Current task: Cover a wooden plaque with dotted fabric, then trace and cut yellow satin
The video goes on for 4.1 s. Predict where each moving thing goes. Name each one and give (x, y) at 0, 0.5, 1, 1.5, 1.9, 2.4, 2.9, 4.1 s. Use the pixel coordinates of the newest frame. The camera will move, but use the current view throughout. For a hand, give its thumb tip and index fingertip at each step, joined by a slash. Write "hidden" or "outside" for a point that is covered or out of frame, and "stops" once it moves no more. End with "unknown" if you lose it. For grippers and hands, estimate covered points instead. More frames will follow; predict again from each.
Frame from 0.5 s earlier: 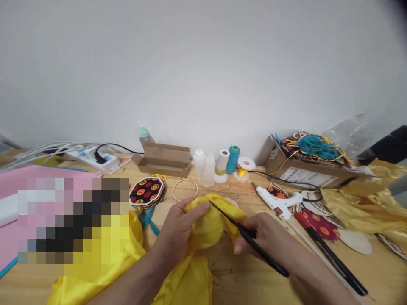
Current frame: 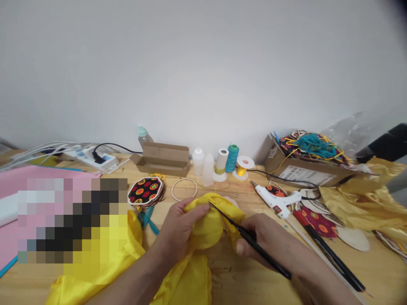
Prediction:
black scissors: (244, 233) (242, 233) (243, 233) (244, 233) (244, 232) (245, 233) (245, 234) (259, 212)
left hand: (213, 205)/(214, 205) (217, 209)/(218, 208) (217, 210)/(217, 211) (217, 211)/(217, 212) (216, 208)/(217, 209) (215, 208)/(214, 211) (216, 213)/(214, 217) (208, 199)/(214, 199)
right hand: (226, 249)/(251, 250) (225, 249)/(250, 249) (227, 247)/(251, 249) (229, 247)/(253, 250) (230, 246)/(255, 247) (229, 250)/(254, 250) (229, 253)/(252, 251) (249, 210)/(269, 222)

